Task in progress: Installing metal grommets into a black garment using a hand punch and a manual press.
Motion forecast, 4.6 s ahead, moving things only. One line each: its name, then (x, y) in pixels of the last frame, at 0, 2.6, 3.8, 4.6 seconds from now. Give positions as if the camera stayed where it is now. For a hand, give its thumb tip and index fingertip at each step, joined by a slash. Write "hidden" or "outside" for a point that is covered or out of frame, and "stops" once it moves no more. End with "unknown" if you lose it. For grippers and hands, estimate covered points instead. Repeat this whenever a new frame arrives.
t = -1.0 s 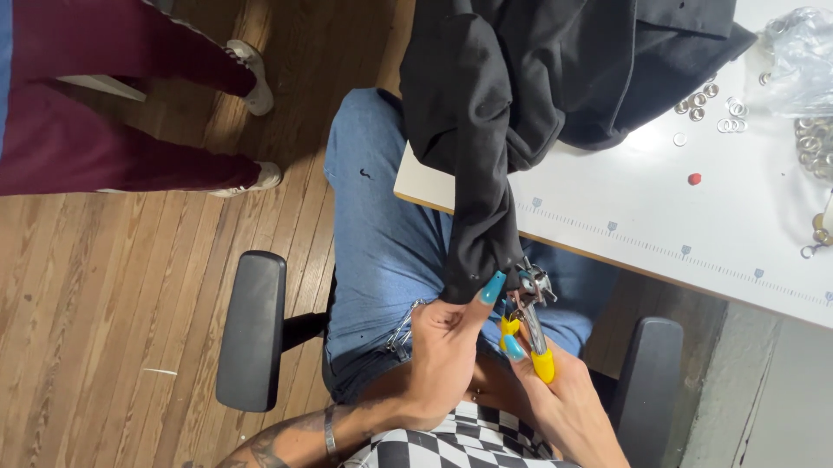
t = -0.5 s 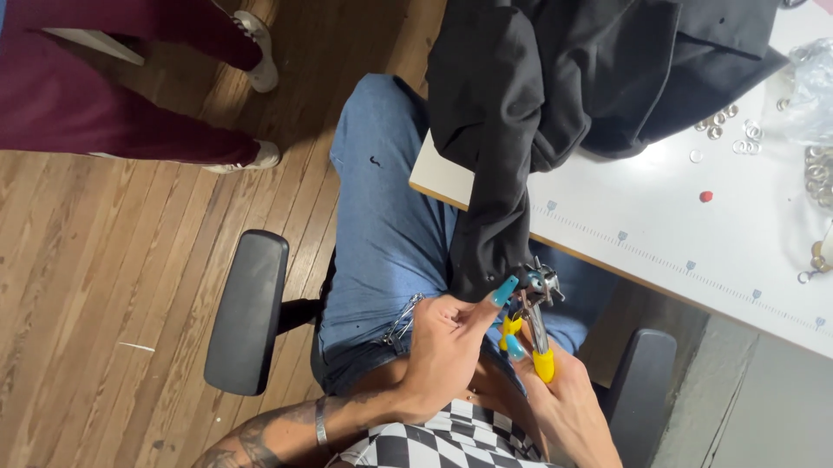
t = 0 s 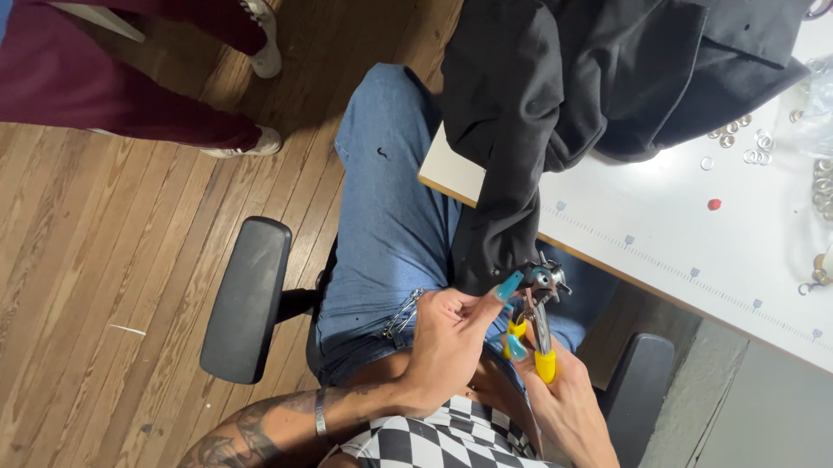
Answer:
black garment: (566, 91) (610, 76) (567, 100) (552, 99)
yellow-handled rotary hole punch pliers: (535, 317) (577, 320) (542, 327) (530, 332)
left hand: (512, 289)/(463, 338) (645, 372)/(624, 360) (461, 321)/(460, 299) (480, 321)/(491, 306)
right hand: (519, 350)/(515, 351) (504, 397)/(511, 336) (522, 374)/(491, 342) (507, 371)/(487, 353)

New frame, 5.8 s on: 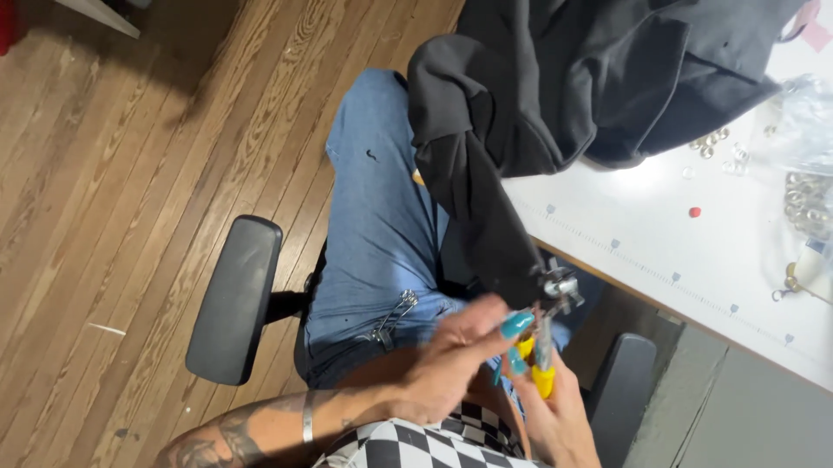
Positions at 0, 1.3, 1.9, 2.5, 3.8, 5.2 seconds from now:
black garment: (547, 104) (654, 36) (619, 118) (624, 129) (635, 118) (635, 86)
yellow-handled rotary hole punch pliers: (544, 328) (684, 259) (553, 332) (548, 328) (548, 317) (552, 319)
left hand: (518, 341)/(531, 326) (666, 146)/(653, 164) (527, 271)/(527, 285) (543, 281)/(531, 276) (527, 281)/(487, 259) (521, 287)/(495, 273)
right hand: (514, 363)/(507, 353) (654, 286)/(619, 297) (526, 365)/(504, 359) (528, 358)/(500, 353) (532, 348)/(501, 331) (503, 354)/(513, 339)

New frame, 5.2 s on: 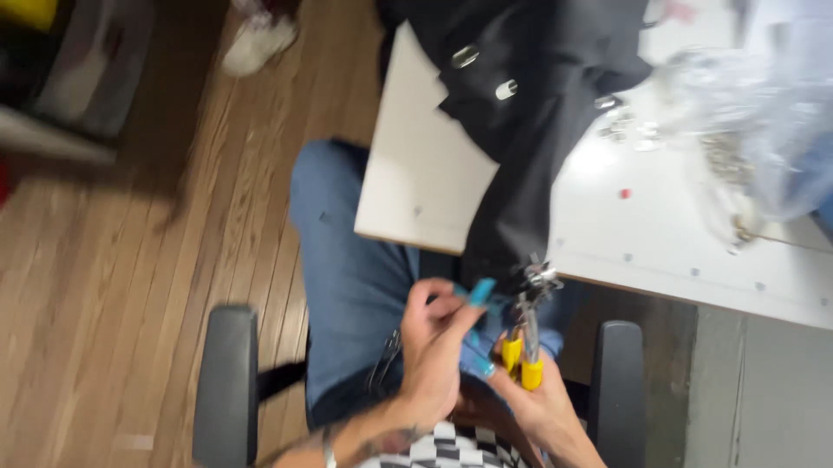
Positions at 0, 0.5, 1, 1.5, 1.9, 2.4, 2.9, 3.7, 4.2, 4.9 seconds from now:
black garment: (527, 97) (530, 111) (530, 111) (530, 111) (530, 111) (524, 149) (536, 143) (527, 145) (534, 137) (539, 136)
yellow-handled rotary hole punch pliers: (527, 322) (548, 326) (558, 325) (540, 333) (558, 342) (537, 350) (559, 342) (532, 335) (533, 331) (548, 341)
left hand: (477, 303)/(452, 295) (577, 361)/(572, 388) (597, 345)/(587, 367) (600, 366)/(569, 370) (577, 352)/(581, 346) (489, 300)/(506, 303) (467, 292)/(483, 297) (507, 295)/(517, 305) (510, 301)/(517, 309) (536, 295)/(543, 315)
right hand: (489, 368)/(496, 351) (502, 379)/(491, 346) (509, 405)/(501, 390) (478, 406)/(479, 382) (523, 402)/(523, 381) (522, 394)/(512, 404) (533, 382)/(511, 358) (521, 386)/(505, 371) (521, 382)/(512, 387) (529, 382)/(517, 380)

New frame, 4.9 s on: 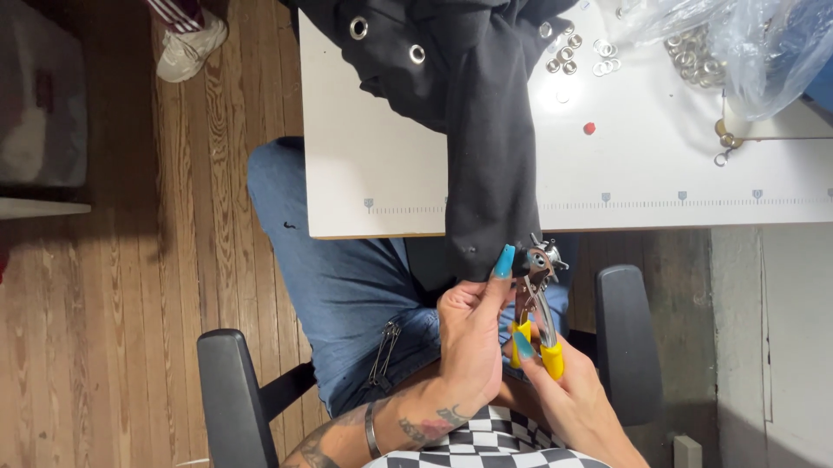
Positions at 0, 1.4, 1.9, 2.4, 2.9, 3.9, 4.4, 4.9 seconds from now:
black garment: (475, 94) (470, 84) (465, 50) (465, 50) (465, 50) (465, 58) (455, 51) (470, 55)
yellow-handled rotary hole punch pliers: (536, 306) (537, 302) (528, 303) (559, 309) (547, 312) (539, 304) (528, 314) (537, 317)
left hand: (508, 266)/(520, 285) (509, 271)/(525, 287) (513, 318)/(561, 293) (604, 363)/(585, 377) (595, 349)/(582, 358) (463, 288)/(471, 302) (467, 277)/(489, 275) (475, 277)/(477, 284)
right hand: (522, 352)/(513, 350) (504, 350)/(513, 363) (486, 379)/(490, 379) unknown

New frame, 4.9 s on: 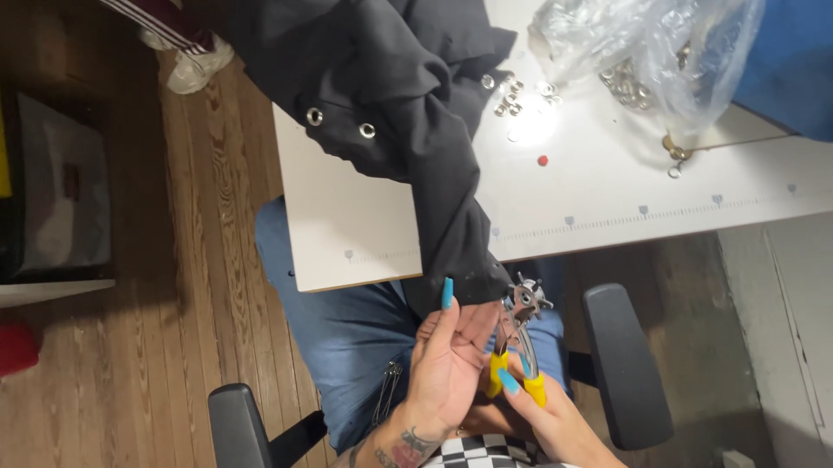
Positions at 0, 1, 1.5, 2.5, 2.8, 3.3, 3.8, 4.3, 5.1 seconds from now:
black garment: (410, 110) (408, 129) (407, 132) (413, 139) (416, 139) (417, 135) stops
yellow-handled rotary hole punch pliers: (518, 338) (521, 346) (518, 325) (516, 342) (505, 332) (499, 326) stops
left hand: (451, 306)/(452, 312) (479, 305)/(484, 298) (476, 301)/(484, 305) (467, 305)/(452, 296) (460, 302)/(447, 291) (451, 303)/(437, 302) (452, 304)/(439, 311) (451, 301)/(441, 298) (455, 304)/(448, 294)
right hand: (502, 381)/(482, 365) (509, 387)/(504, 396) (508, 366)/(506, 378) (506, 372)/(505, 390) (498, 364)/(491, 379) (494, 362)/(490, 376) (497, 372)/(484, 385) (494, 366)/(488, 389) (490, 363)/(492, 390)

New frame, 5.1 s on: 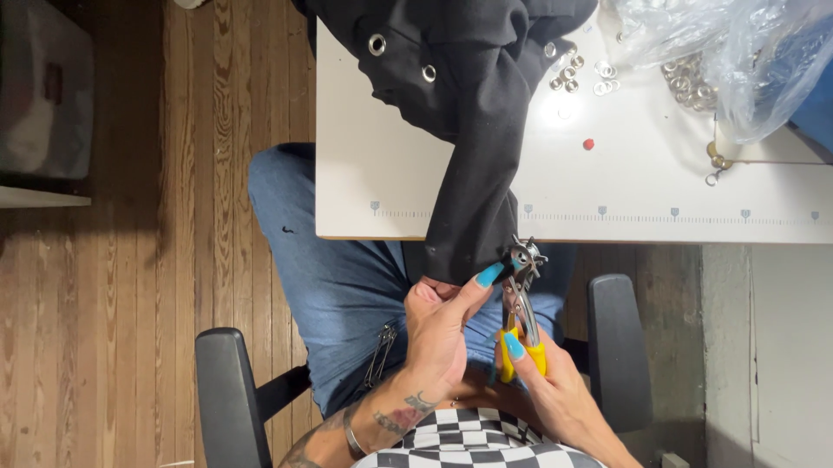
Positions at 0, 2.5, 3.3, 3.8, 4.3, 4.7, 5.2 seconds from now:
black garment: (475, 94) (464, 54) (464, 54) (464, 54) (455, 44) (335, 127) (355, 259)
yellow-handled rotary hole punch pliers: (521, 309) (577, 302) outside outside outside hidden hidden
left hand: (489, 277)/(480, 267) (620, 340)/(623, 330) (530, 322)/(532, 326) (491, 184)/(476, 39) (424, 58)/outside (248, 190)/(197, 141) (262, 244)/(230, 212)
right hand: (510, 342)/(504, 368) (540, 370)/(527, 330) outside unknown

